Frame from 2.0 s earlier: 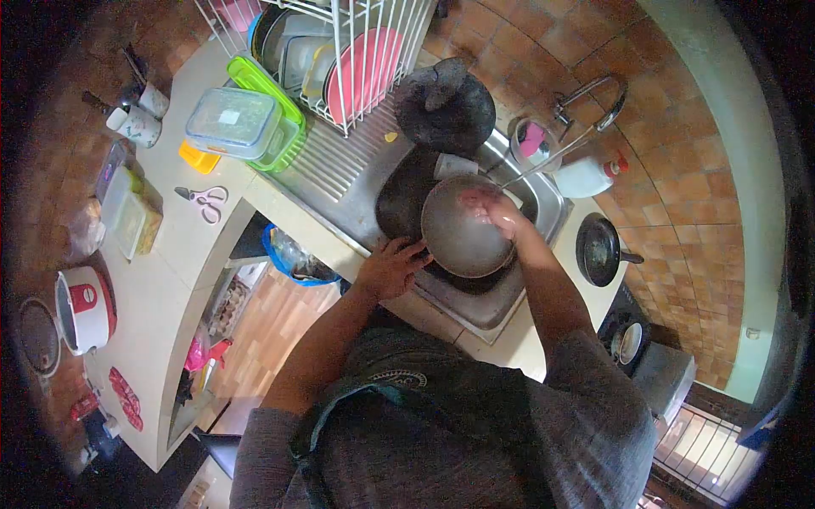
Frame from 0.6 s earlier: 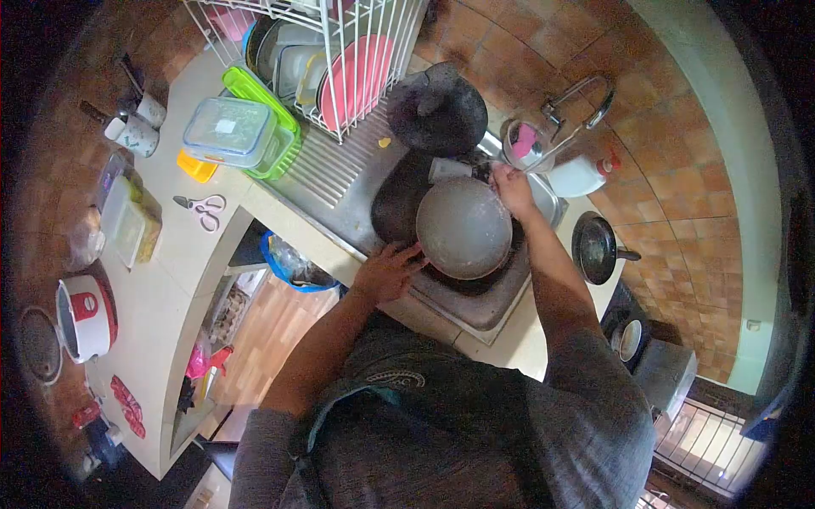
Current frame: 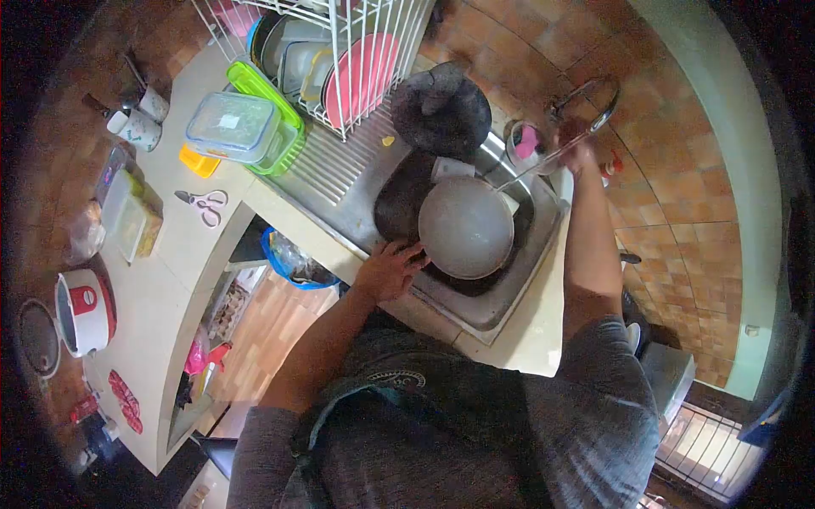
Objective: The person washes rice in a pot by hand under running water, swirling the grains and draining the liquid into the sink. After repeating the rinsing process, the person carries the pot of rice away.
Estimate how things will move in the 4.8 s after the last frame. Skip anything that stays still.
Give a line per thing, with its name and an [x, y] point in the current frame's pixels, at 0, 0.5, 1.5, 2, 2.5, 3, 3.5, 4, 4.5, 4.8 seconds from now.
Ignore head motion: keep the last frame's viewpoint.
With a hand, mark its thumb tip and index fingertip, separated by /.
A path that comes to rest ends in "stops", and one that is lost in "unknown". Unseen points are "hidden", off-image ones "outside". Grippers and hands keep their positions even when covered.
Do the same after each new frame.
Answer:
metal pot of rice: [466, 228] [465, 227] [461, 227] [457, 223] [454, 220] [453, 216] [449, 213] [445, 212] stops
left hand: [410, 280]/[428, 260] [410, 281]/[427, 260] [407, 279]/[419, 258] [407, 277]/[416, 250] [406, 278]/[411, 246] stops
right hand: [572, 124]/[563, 122] [499, 239]/[508, 228] [509, 240]/[508, 232] [504, 238]/[508, 229] [503, 232]/[507, 219] [500, 226]/[503, 210] [498, 220]/[501, 205] [490, 217]/[493, 202] [484, 216]/[490, 197] [479, 214]/[488, 192]

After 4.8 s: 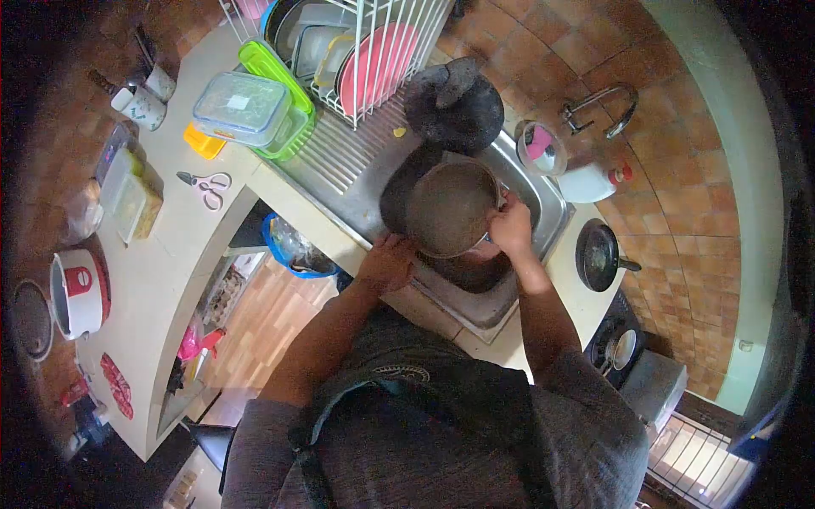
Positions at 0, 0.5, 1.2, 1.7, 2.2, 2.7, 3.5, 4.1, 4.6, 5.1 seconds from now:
metal pot of rice: [453, 207] [457, 206] [458, 205] [457, 207] [459, 207] [458, 208] [459, 209] [455, 215] [466, 220] [468, 221]
left hand: [410, 267]/[413, 245] [411, 267]/[418, 242] [411, 272]/[417, 245] [411, 269]/[419, 244] [412, 273]/[419, 243] [414, 275]/[419, 243] [413, 275]/[416, 247] [412, 264]/[414, 245] [414, 273]/[431, 250] [411, 272]/[430, 245]
right hand: [488, 212]/[498, 190] [493, 206]/[502, 186] [491, 205]/[502, 182] [491, 204]/[500, 182] [486, 203]/[496, 179] [485, 203]/[496, 181] [483, 204]/[492, 180] [500, 227]/[502, 205] [523, 221]/[525, 217] [571, 140]/[576, 138]

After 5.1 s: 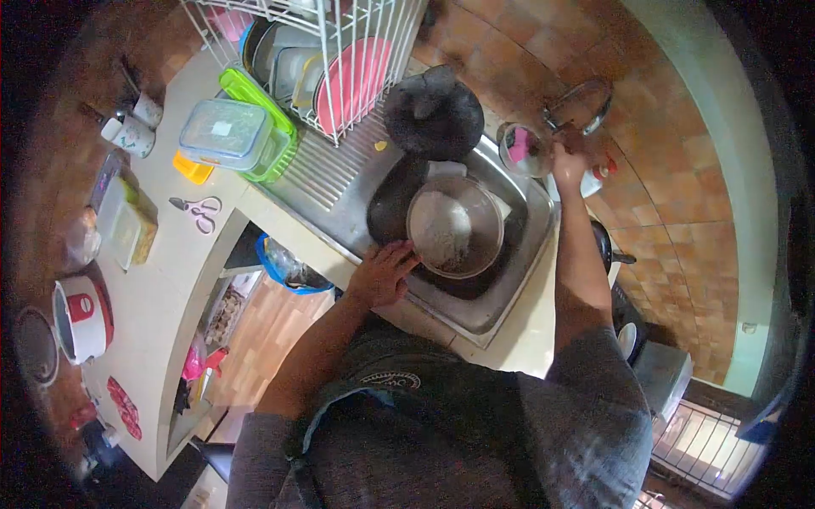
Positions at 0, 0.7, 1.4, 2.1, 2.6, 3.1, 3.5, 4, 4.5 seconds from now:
right hand: [553, 138]/[558, 136] [540, 169]/[543, 142] [489, 184]/[484, 176] [438, 245]/[438, 240] [438, 241]/[440, 228] [437, 230]/[439, 217] [431, 233]/[434, 223] [422, 207]/[423, 203] [444, 220]/[443, 201]

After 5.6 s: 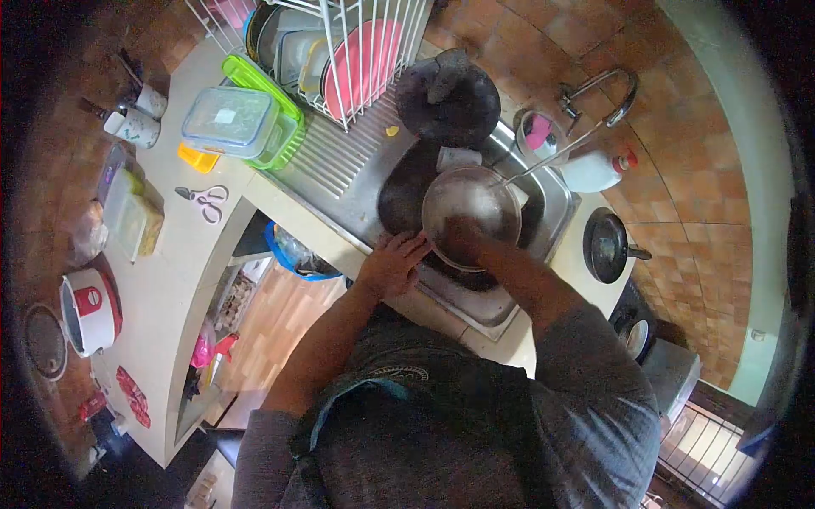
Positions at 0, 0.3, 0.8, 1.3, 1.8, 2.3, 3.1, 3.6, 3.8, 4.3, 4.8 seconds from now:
right hand: [442, 243]/[438, 221] [444, 242]/[441, 225] [449, 240]/[447, 224] [461, 229]/[460, 215] [448, 211]/[451, 195] [444, 228]/[446, 210] [438, 236]/[441, 236] [461, 217]/[466, 202] [457, 194]/[460, 191] [446, 236]/[444, 237] [458, 203]/[454, 210]

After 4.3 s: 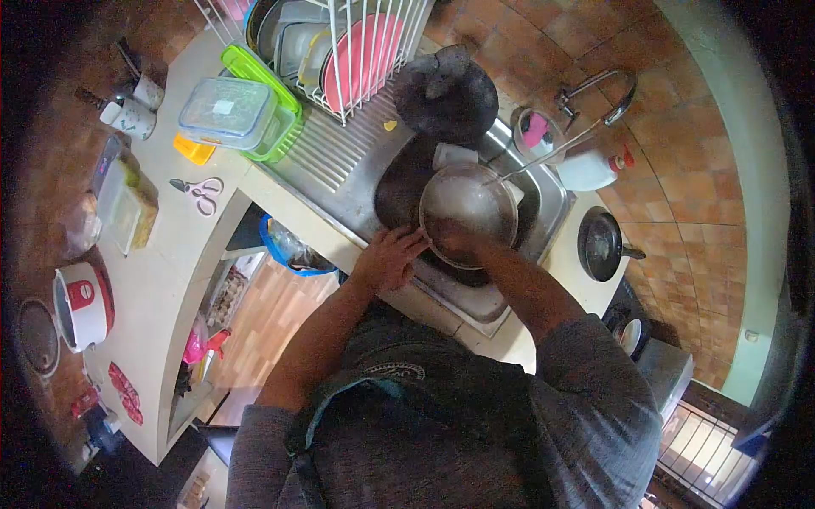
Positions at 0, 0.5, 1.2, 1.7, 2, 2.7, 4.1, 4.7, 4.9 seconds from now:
right hand: [441, 233]/[439, 234] [453, 199]/[450, 206] [441, 216]/[428, 214] [458, 211]/[459, 200] [451, 196]/[458, 185] [452, 227]/[442, 229] [456, 212]/[449, 219] [440, 229]/[436, 233] [445, 234]/[441, 237]

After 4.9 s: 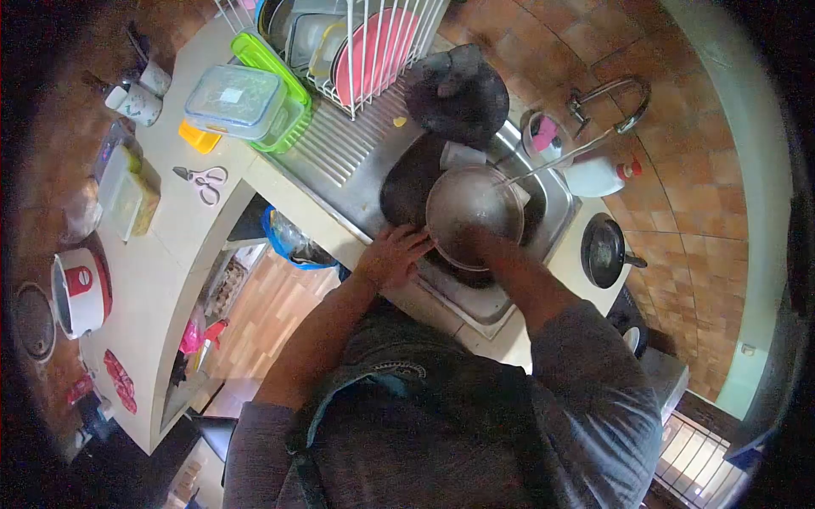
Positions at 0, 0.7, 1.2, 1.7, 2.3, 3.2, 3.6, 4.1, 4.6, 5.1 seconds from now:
right hand: [448, 233]/[444, 236] [449, 241]/[447, 237] [454, 243]/[452, 234] [456, 225]/[455, 206] [453, 226]/[456, 217] [455, 231]/[450, 232] [454, 224]/[446, 226] [455, 201]/[456, 191] [455, 224]/[456, 215] [449, 231]/[448, 221]

